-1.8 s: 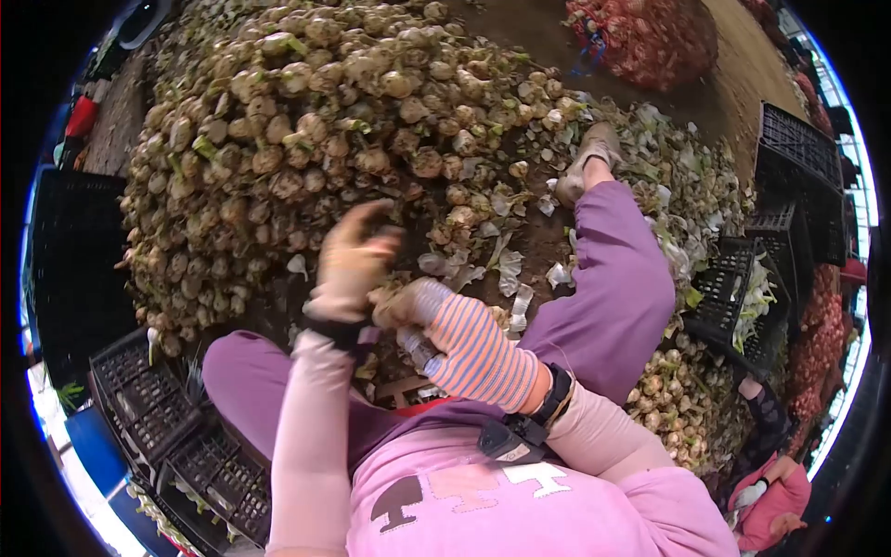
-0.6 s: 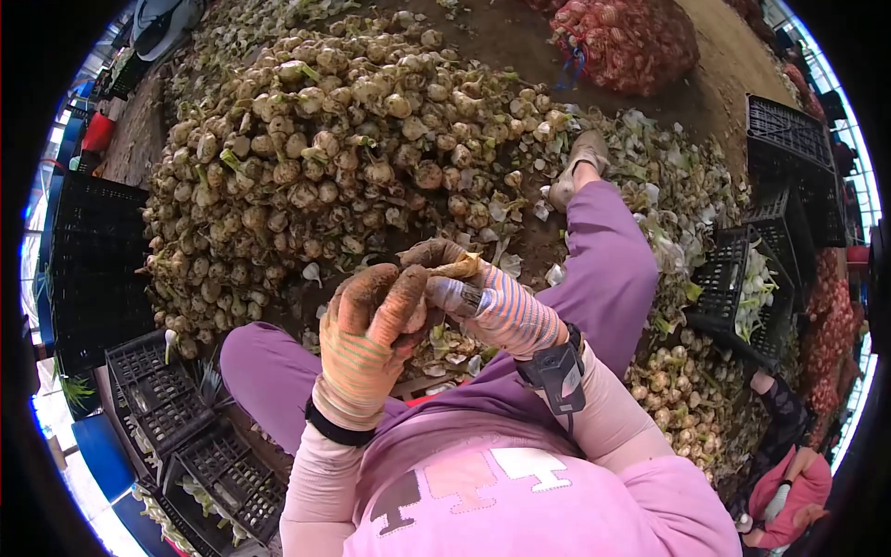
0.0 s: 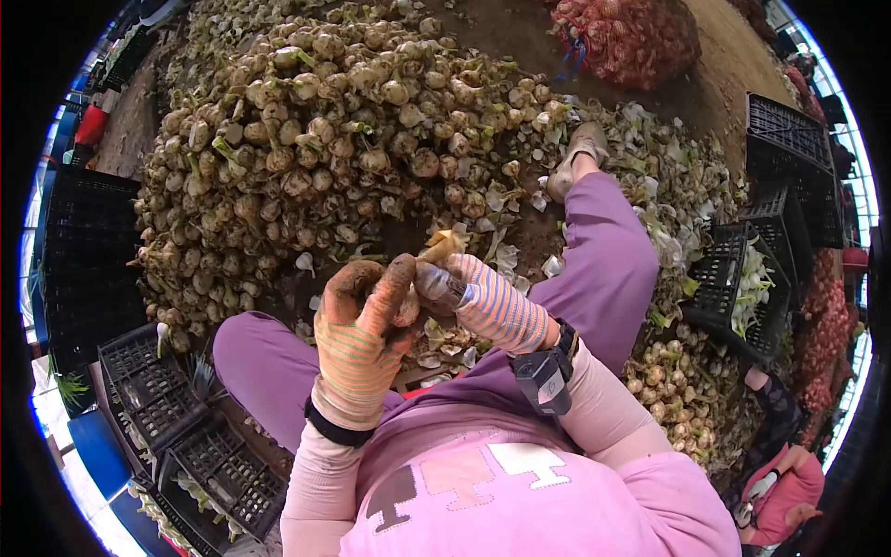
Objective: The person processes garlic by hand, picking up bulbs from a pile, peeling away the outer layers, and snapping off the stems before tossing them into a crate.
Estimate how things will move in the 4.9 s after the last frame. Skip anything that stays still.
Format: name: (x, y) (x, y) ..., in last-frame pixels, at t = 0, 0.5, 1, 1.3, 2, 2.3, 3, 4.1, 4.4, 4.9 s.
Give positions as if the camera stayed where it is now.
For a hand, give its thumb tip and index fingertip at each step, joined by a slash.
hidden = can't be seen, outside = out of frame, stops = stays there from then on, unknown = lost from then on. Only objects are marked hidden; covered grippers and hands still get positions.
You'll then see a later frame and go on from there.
garlic bulb: (405, 304) (394, 303) (387, 314) (369, 302) (373, 298) (369, 307) (350, 325) hidden hidden hidden
garlic bulb: hidden hidden hidden hidden hidden hidden hidden hidden (378, 158) (379, 218)
left hand: (409, 322)/(405, 263) (409, 315)/(387, 260) (410, 327)/(384, 262) (394, 311)/(368, 263) (386, 304)/(360, 254) (389, 309)/(371, 265) (333, 314)/(343, 280) (164, 304)/(157, 288) (394, 170)/(371, 144) (410, 242)/(391, 193)
right hand: (417, 276)/(400, 291) (418, 278)/(398, 294) (421, 302)/(404, 295) (400, 301)/(378, 282) (410, 287)/(388, 267) (421, 299)/(392, 286) (372, 316)/(359, 291) (400, 313)/(367, 284) (387, 300)/(399, 280) (421, 216)/(408, 223)

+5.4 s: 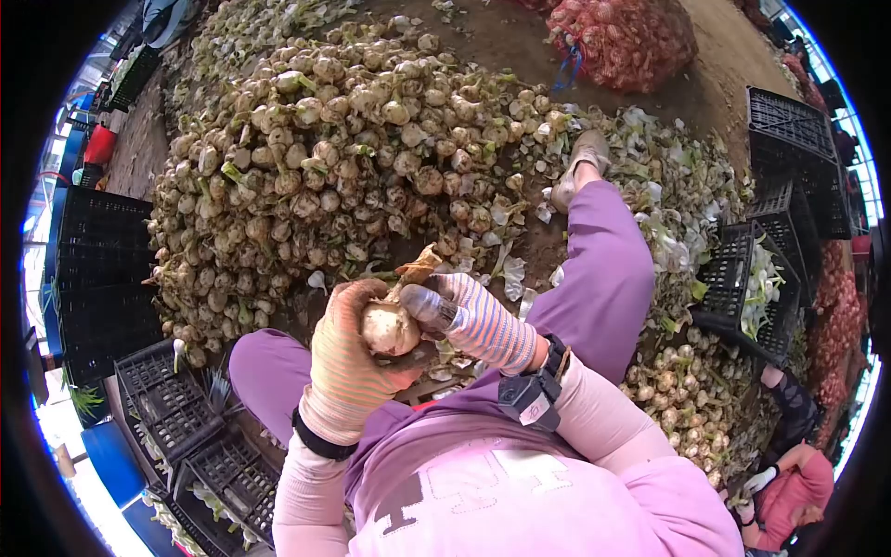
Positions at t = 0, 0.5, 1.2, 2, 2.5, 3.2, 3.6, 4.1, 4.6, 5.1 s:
garlic bulb: (390, 327) (375, 335) (360, 352) (348, 364) (384, 384) (347, 356) (356, 341) (363, 360) (349, 349) (350, 336)
left hand: (416, 344)/(381, 288) (418, 347)/(369, 290) (305, 321)/(396, 276) (313, 349)/(329, 280) (380, 355)/(373, 290) (271, 329)/(329, 280) (335, 321)/(344, 303) (335, 337)/(357, 307) (310, 330)/(355, 312) (338, 347)/(322, 344)
right hand: (406, 295)/(391, 305) (404, 311)/(387, 295) (416, 320)/(386, 315) (415, 281)/(409, 253) (400, 393)/(408, 361) (376, 357)/(361, 329) (374, 373)/(394, 340) (384, 315)/(391, 325) (386, 327)/(375, 316) (376, 307)/(374, 296)

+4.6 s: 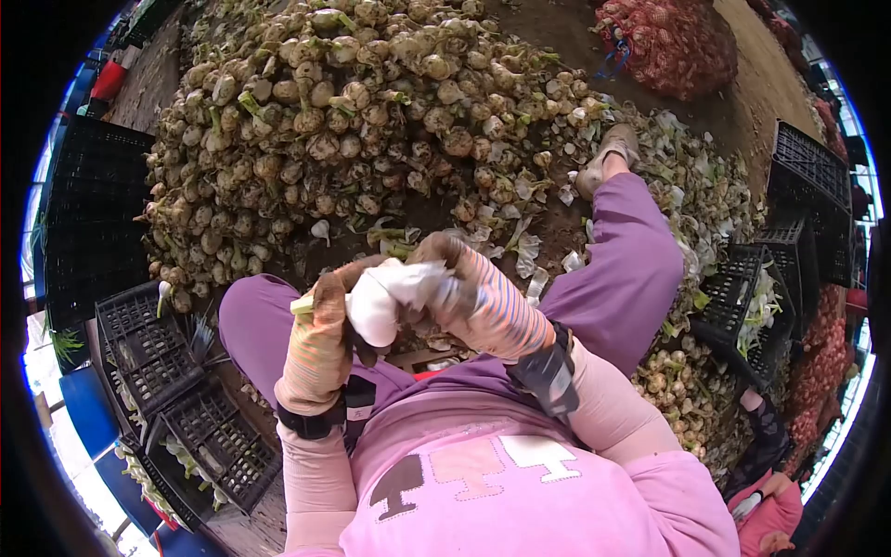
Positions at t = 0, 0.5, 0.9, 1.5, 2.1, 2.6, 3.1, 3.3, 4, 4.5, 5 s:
garlic bulb: (373, 306) (377, 291) (340, 321) (319, 307) (303, 356) hidden hidden hidden hidden hidden hidden
garlic bulb: hidden hidden hidden hidden hidden hidden (423, 163) (423, 182) (407, 294) (404, 290) (411, 276)
left hand: (330, 279)/(378, 265) (361, 302)/(341, 297) (319, 329)/(308, 320) (316, 339)/(291, 323) (270, 369)/(272, 341) (170, 365)/(171, 344) (413, 168)/(421, 152) (417, 172)/(435, 138) (433, 324)/(414, 257) (436, 307)/(403, 250) (417, 264)/(404, 226)
right hand: (426, 285)/(409, 271) (413, 260)/(409, 248) (409, 256)/(396, 257) (373, 286)/(354, 260) (367, 310)/(351, 314) (411, 328)/(423, 305) (431, 269)/(439, 227) (434, 242)/(460, 218) (436, 289)/(410, 288) (444, 270)/(411, 261) (444, 270)/(422, 249)

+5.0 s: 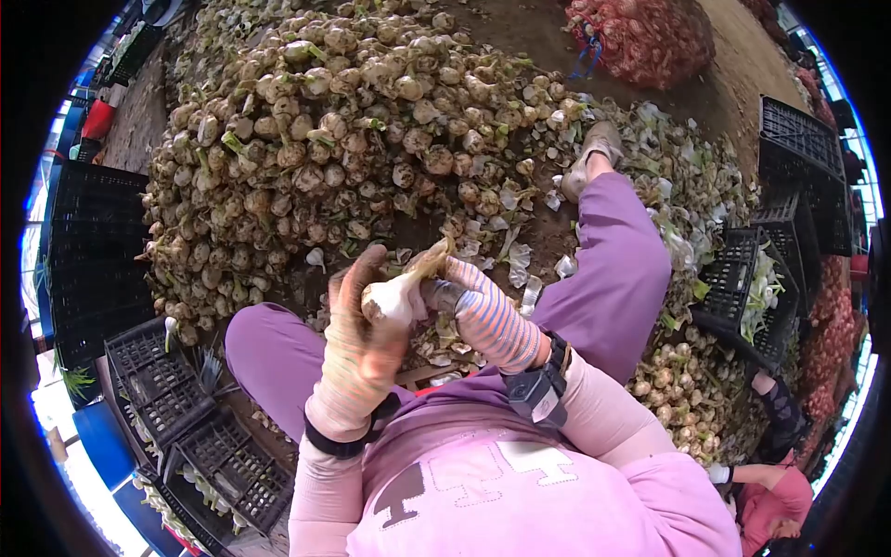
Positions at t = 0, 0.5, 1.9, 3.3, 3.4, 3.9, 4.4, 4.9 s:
garlic bulb: (390, 304) (368, 317) (359, 312) (365, 334) (361, 336) (368, 338) (359, 327) (391, 308)
left hand: (392, 293)/(381, 255) (339, 320)/(372, 263) (361, 314)/(350, 277) (338, 358)/(338, 342) (338, 361)/(341, 345) (344, 365)/(352, 341) (343, 340)/(334, 306) (408, 317)/(371, 272)
right hand: (421, 295)/(399, 276) (431, 281)/(400, 270) (382, 315)/(381, 272) (375, 352)/(387, 343) (375, 356)/(386, 350) (381, 344)/(378, 353) (367, 328)/(370, 341) (393, 270)/(383, 275)

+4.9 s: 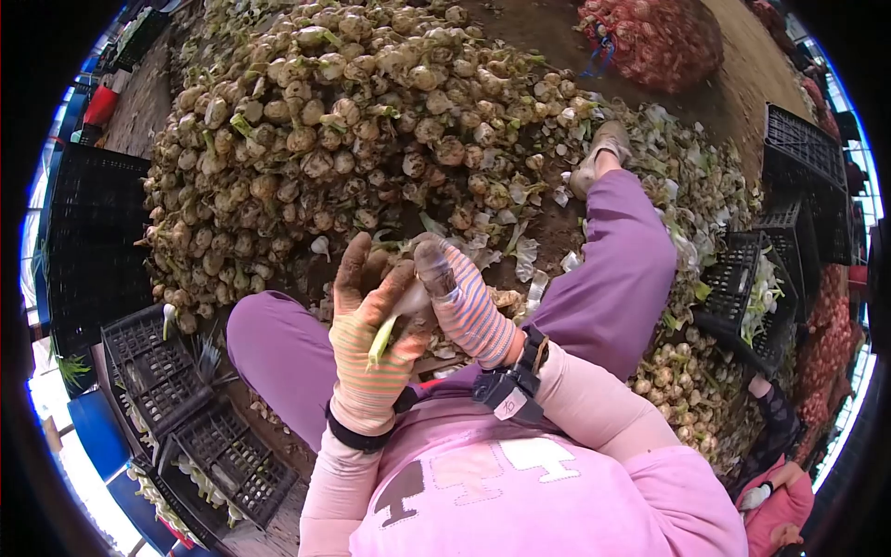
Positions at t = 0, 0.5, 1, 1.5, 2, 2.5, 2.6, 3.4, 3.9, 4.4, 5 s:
garlic bulb: (409, 295) (408, 327) hidden hidden hidden hidden hidden hidden hidden hidden hidden
garlic bulb: hidden hidden hidden (415, 175) (428, 292) (418, 313) (414, 297) (400, 342) (228, 318) hidden hidden
left hand: (426, 305)/(390, 257) (363, 334)/(379, 294) (283, 200)/(283, 186) (418, 171)/(402, 150) (425, 317)/(435, 243) (448, 343)/(424, 265) (445, 331)/(401, 242) (356, 303)/(375, 292) (192, 328)/(208, 316) (182, 369)/(182, 348) (439, 187)/(427, 172)
right hand: (414, 255)/(400, 261) (435, 237)/(425, 266) (413, 267)/(415, 256) (477, 201)/(457, 218) (451, 241)/(431, 285) (455, 287)/(428, 278) (447, 274)/(422, 266) (431, 296)/(419, 281) (430, 334)/(410, 300) (415, 342)/(420, 316) (447, 274)/(431, 251)

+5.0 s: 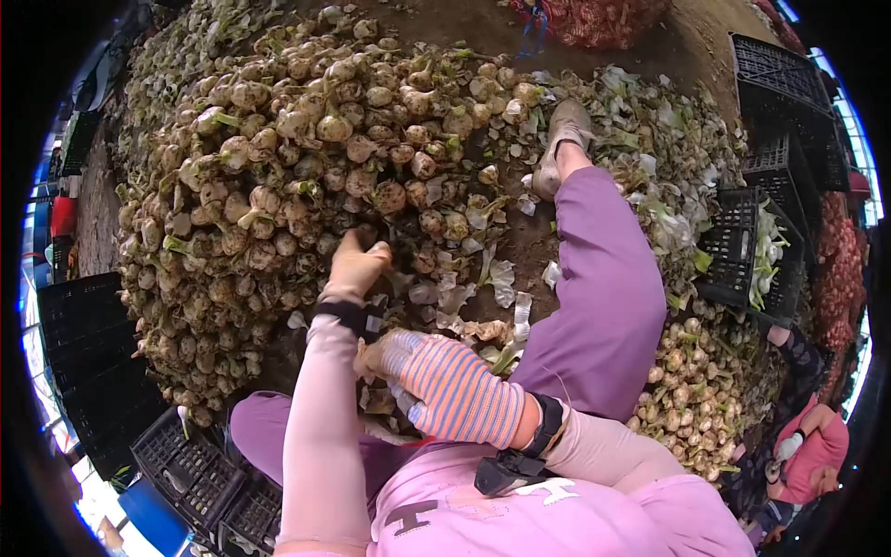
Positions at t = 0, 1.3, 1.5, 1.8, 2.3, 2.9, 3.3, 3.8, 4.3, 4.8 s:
garlic bulb: (370, 238) (355, 433) (368, 422) (377, 426) (339, 421) (204, 524) hidden hidden hidden hidden
garlic bulb: hidden hidden hidden hidden hidden hidden hidden (379, 257) (383, 424) (381, 446)
left hand: (383, 250)/(370, 231) (347, 455)/(324, 398) (324, 415)/(329, 388) (361, 420)/(351, 404) (285, 445)/(295, 419) (211, 531)/(204, 524) (326, 282)/(320, 252) (352, 252)/(357, 215) (403, 420)/(368, 380) (411, 448)/(359, 410)
right hand: (398, 382)/(375, 363) (384, 402)/(356, 380) (393, 405)/(362, 381) (382, 407)/(369, 380) (385, 451)/(362, 425) (403, 427)/(420, 401) (391, 390)/(376, 367) (390, 354)/(406, 279) (383, 393)/(371, 383) (403, 425)/(372, 403)

